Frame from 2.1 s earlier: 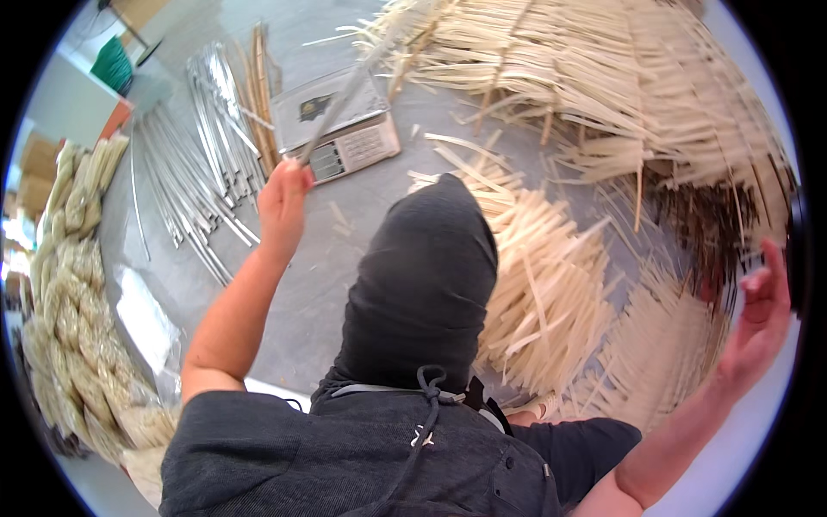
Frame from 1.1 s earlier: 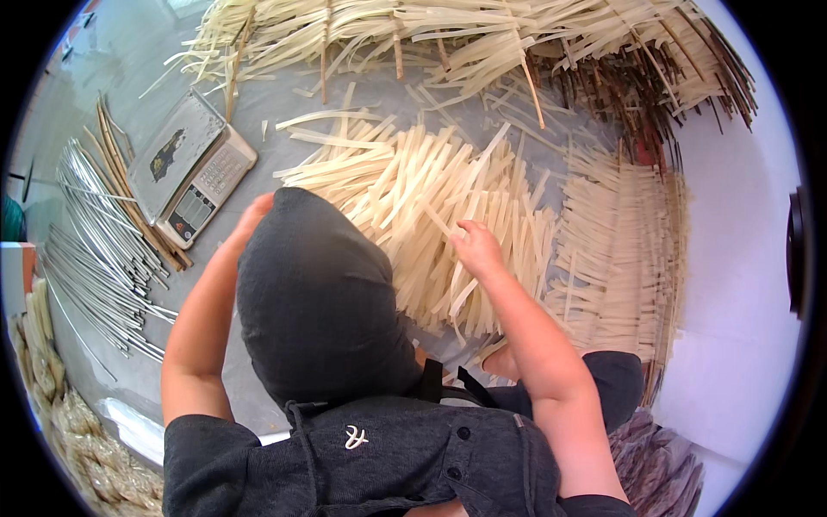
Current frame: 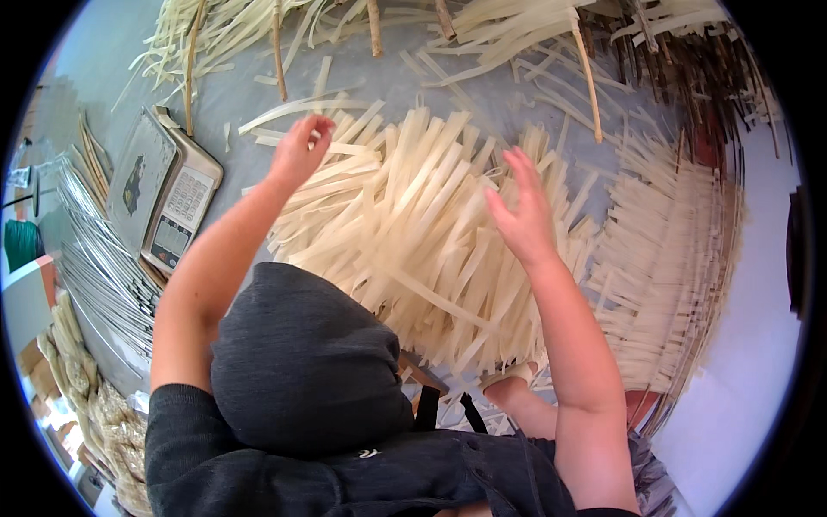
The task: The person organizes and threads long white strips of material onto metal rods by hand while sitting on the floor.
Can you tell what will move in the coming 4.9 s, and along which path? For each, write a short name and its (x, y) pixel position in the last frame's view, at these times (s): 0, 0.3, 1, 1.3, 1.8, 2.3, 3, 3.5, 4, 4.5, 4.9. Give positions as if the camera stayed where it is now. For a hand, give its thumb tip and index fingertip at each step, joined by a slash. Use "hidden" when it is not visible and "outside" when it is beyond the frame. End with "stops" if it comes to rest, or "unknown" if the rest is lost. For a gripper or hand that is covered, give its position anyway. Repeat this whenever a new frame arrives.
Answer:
pile of loose white strips: (420, 230) (420, 230) (452, 248) (457, 241) (477, 199) (496, 198) (491, 193) (515, 201) stops
left hand: (334, 138)/(331, 128) (328, 126)/(307, 100) (341, 231)/(322, 203) (354, 232)/(342, 205) (408, 198)/(391, 185) (434, 249)/(423, 244) (457, 98)/(447, 92) (410, 103)/(405, 93) (402, 109)/(400, 113) (373, 136)/(376, 136) (319, 167)/(316, 169)
right hand: (490, 199)/(503, 164) (572, 249)/(590, 233) (545, 293)/(543, 294) (528, 274)/(539, 278) (564, 193)/(563, 208) (572, 229)/(579, 203) (555, 221)/(560, 200) (520, 248)/(531, 203) (505, 184)/(523, 147) (516, 77)/(525, 53) (532, 109)/(525, 96)

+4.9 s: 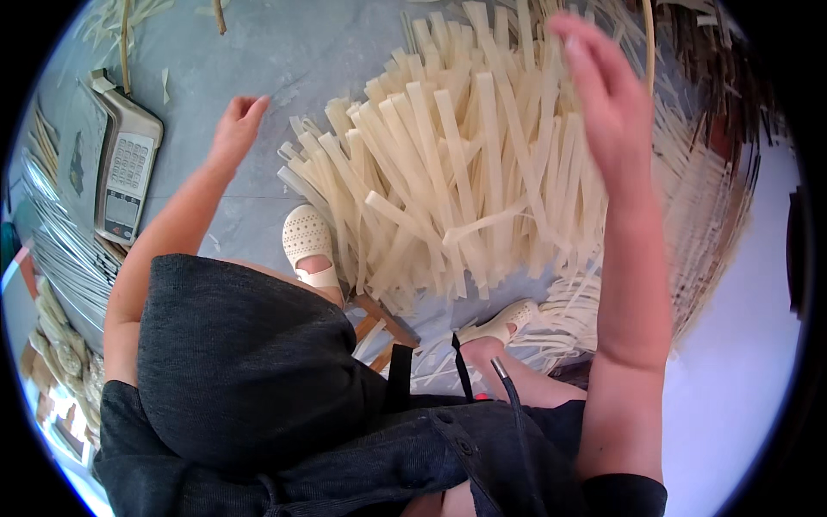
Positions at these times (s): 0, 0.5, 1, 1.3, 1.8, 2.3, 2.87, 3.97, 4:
small wooden stool: (380, 331) (380, 331) (380, 331) (397, 342) (397, 358) (423, 361) stops
bundle of bamboo poles with white strips: (575, 304) (575, 304) (575, 304) (575, 304) (575, 304) (575, 304) (618, 262) (626, 262) (626, 262)
left hand: (269, 104)/(268, 105) (348, 201)/(345, 206) (368, 199)/(373, 196) (311, 201)/(318, 193) (376, 309)/(384, 278) (594, 375)/(596, 330) (526, 365)/(525, 334) (498, 296)/(489, 275) (501, 298)/(494, 277)
right hand: (566, 55)/(556, 34) (372, 286)/(362, 267) (431, 301)/(427, 294) (378, 378)/(367, 370) (378, 398)/(374, 392) (567, 308)/(568, 278) (574, 325)/(577, 323) (627, 362)/(632, 374) (626, 362)/(631, 372)

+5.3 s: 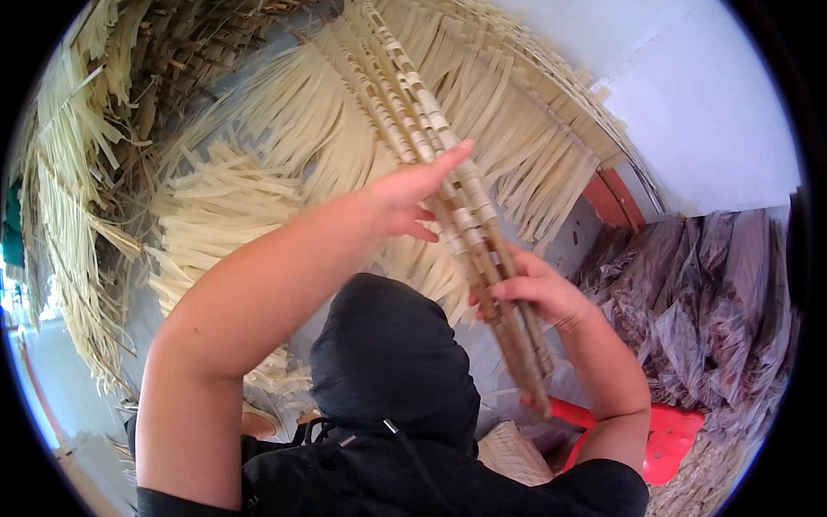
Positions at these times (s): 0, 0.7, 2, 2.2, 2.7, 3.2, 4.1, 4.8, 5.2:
bundle of bamboo poles with white strips: (413, 155) (393, 147) (416, 175) (414, 186) (401, 189) (389, 234) (341, 202) (326, 201) (326, 201)
pole with white strips: hidden hidden (512, 147) (512, 147) (512, 147) (512, 147) (512, 147) (494, 113) (485, 112)
left hand: (460, 160)/(434, 182) (449, 183)/(424, 170) (483, 232)/(423, 207) (483, 231)/(414, 206) (464, 206)/(392, 208) (494, 238)/(448, 213) (471, 242)/(442, 210) (463, 206)/(455, 179) (472, 198)/(470, 178)
right hand: (499, 282)/(480, 250) (438, 317)/(477, 240) (494, 315)/(471, 323) (510, 326)/(471, 332) (474, 401)/(477, 381) (495, 441)/(501, 394) (455, 384)/(461, 352) (569, 201)/(587, 188) (569, 203)/(576, 199)

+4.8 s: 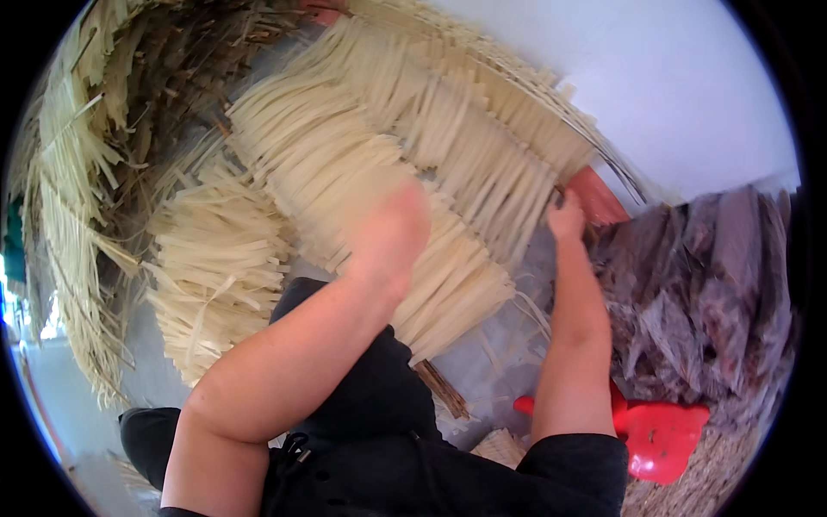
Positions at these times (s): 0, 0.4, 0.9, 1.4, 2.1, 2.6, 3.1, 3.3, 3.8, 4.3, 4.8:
pole with white strips: (446, 123) (438, 122) (333, 187) (337, 200) (336, 187) (336, 187) (336, 187) hidden hidden hidden hidden
bunch of metal rods with white strips: (498, 84) (498, 84) (498, 84) (498, 84) (455, 81) (442, 84) (382, 172) (366, 198) (363, 204) (300, 237) (300, 237)
single metal rod with white strips: hidden hidden hidden hidden hidden (499, 69) (499, 69) (499, 69) (499, 69) (390, 108) (315, 173)
left hand: (412, 209)/(407, 187) (422, 202)/(423, 185) (414, 196)/(417, 177) (408, 201)/(410, 180) (441, 210)/(443, 194) (455, 210)/(461, 195) (450, 223)/(460, 206) (447, 257)/(468, 238) (344, 267)/(372, 248) (353, 277)/(371, 248) (284, 315)/(300, 295)
right hand: (541, 203)/(559, 189) (541, 205)/(549, 201) (455, 327)/(464, 324) (426, 364)/(435, 361) (583, 160)/(604, 141) (577, 182)/(579, 166) (459, 370)/(472, 361) (465, 382)/(476, 373) (447, 379)/(459, 374) (497, 216)/(508, 205) (490, 332)/(498, 321)

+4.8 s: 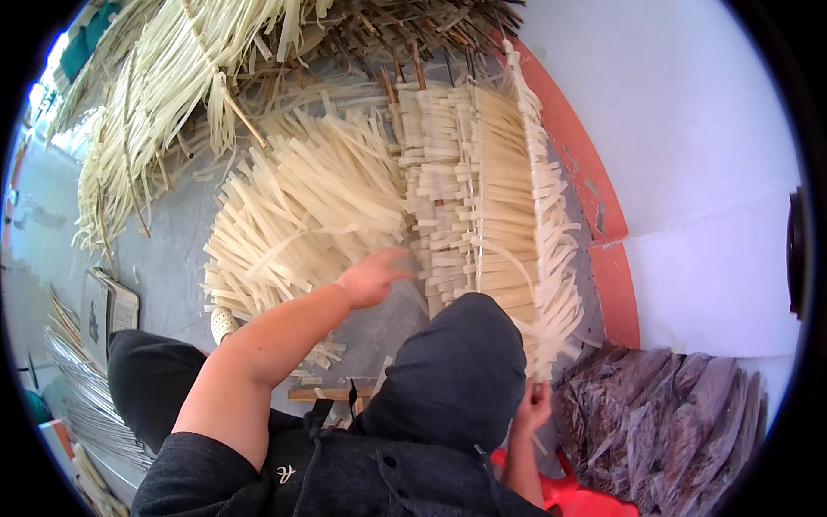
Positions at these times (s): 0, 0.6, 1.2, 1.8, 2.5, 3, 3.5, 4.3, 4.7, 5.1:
single metal rod with white strips: (545, 213) (468, 265) (504, 349) (299, 360) (182, 285) (179, 337) (169, 352) (165, 330) (146, 359) (151, 360)
left hand: (387, 287)/(412, 279) (278, 322)/(296, 314) (208, 265)/(215, 236) (152, 253)/(157, 212) (92, 292)/(93, 276) (114, 323)/(117, 310) (159, 332)/(158, 319) (100, 273)/(113, 270) (92, 303)/(103, 300) (107, 300)/(124, 299)
right hand: (530, 382)/(539, 377) (506, 388)/(518, 376) (544, 487)/(558, 473) (557, 493)/(569, 480) (469, 318)/(463, 291) (435, 354)/(448, 338) (392, 363)/(407, 351) (404, 357)/(413, 349) (361, 386)/(363, 363) (361, 386)/(369, 360)

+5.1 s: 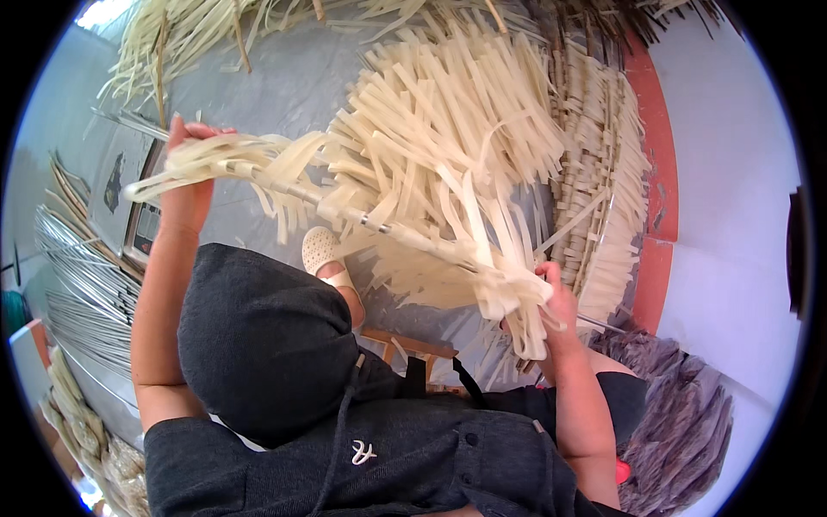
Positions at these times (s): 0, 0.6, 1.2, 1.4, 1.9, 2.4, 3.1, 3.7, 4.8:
single metal rod with white strips: (368, 222) (384, 227) (379, 221) (382, 164) (346, 136) (347, 124) (342, 140) (336, 134) (345, 133)
left hand: (190, 126)/(225, 129) (261, 170)/(294, 165) (170, 165)/(219, 134) (223, 122)/(244, 133) (233, 122)/(232, 136) (252, 110)/(247, 121) (412, 110)/(421, 80) (436, 144)/(422, 136) (434, 136)/(420, 136)
right hand: (516, 296)/(532, 271) (530, 312)/(536, 269) (598, 292)/(591, 266) (539, 200)/(537, 205) (438, 129)/(452, 122) (456, 133)/(463, 126) (448, 132)/(439, 119) (450, 126)/(452, 127) (550, 130)/(548, 130)

